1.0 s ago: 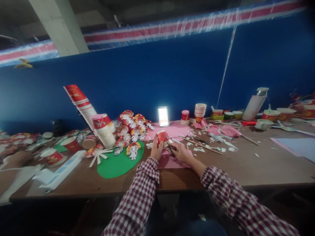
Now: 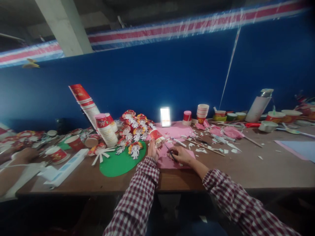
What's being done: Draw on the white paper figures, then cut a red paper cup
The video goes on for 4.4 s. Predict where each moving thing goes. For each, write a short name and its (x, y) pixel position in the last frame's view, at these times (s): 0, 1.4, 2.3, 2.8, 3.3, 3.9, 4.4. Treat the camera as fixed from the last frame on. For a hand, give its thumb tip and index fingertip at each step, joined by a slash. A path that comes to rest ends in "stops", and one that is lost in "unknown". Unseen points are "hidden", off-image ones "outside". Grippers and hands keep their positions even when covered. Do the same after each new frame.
red paper cup: (157, 136) (159, 137) (160, 137) (162, 138) (162, 138) (163, 138) (165, 139)
left hand: (154, 137)/(158, 139) (159, 138)/(158, 139) (159, 138)/(153, 134) (162, 139)/(156, 134) (162, 139)/(156, 134) (164, 140)/(159, 134) (166, 141)/(158, 134)

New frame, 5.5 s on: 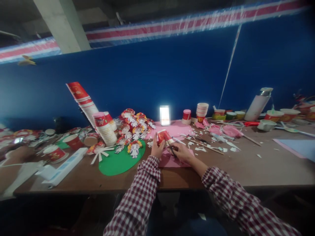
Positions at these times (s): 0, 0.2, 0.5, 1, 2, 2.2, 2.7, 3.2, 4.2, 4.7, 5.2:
red paper cup: (164, 138) (161, 138) (161, 137) (163, 138) (160, 137) (160, 137) (152, 136) (156, 134) (160, 136) stops
left hand: (165, 140)/(157, 132) (162, 138)/(157, 135) stops

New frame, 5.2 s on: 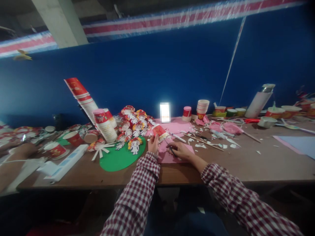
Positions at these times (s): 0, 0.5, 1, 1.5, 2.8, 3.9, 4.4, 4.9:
left hand: (158, 133)/(160, 135) (159, 133)/(159, 134) (160, 133)/(156, 130) (161, 134)/(158, 131) (164, 136)/(156, 130) (165, 137)/(159, 130) (161, 135)/(154, 130) (159, 134)/(153, 130)

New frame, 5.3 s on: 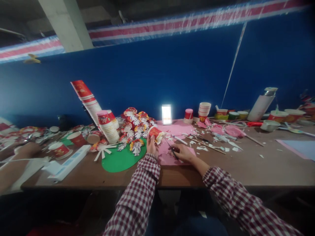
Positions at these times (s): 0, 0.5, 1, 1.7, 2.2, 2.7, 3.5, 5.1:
red paper cup: (156, 134) (158, 134) (160, 135) (160, 135) (161, 135) (161, 135) (163, 136) (166, 136)
left hand: (154, 134)/(152, 133) (156, 134)/(154, 132) (158, 135)/(155, 132) (159, 135)/(155, 133) (159, 135)/(156, 133) (159, 135)/(156, 133) (161, 135)/(155, 131) (164, 138)/(158, 132)

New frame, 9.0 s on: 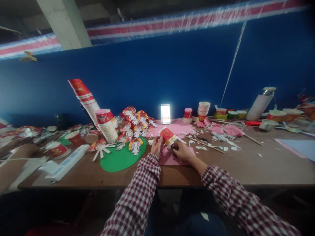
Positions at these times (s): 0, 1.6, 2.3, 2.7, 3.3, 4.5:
red paper cup: (168, 136) (154, 133) (161, 134) (162, 134) (161, 134) (165, 136)
left hand: (163, 136)/(161, 138) (150, 132)/(154, 132) (158, 134)/(158, 136) (158, 134)/(159, 136) (158, 134)/(158, 135) (161, 135)/(157, 130)

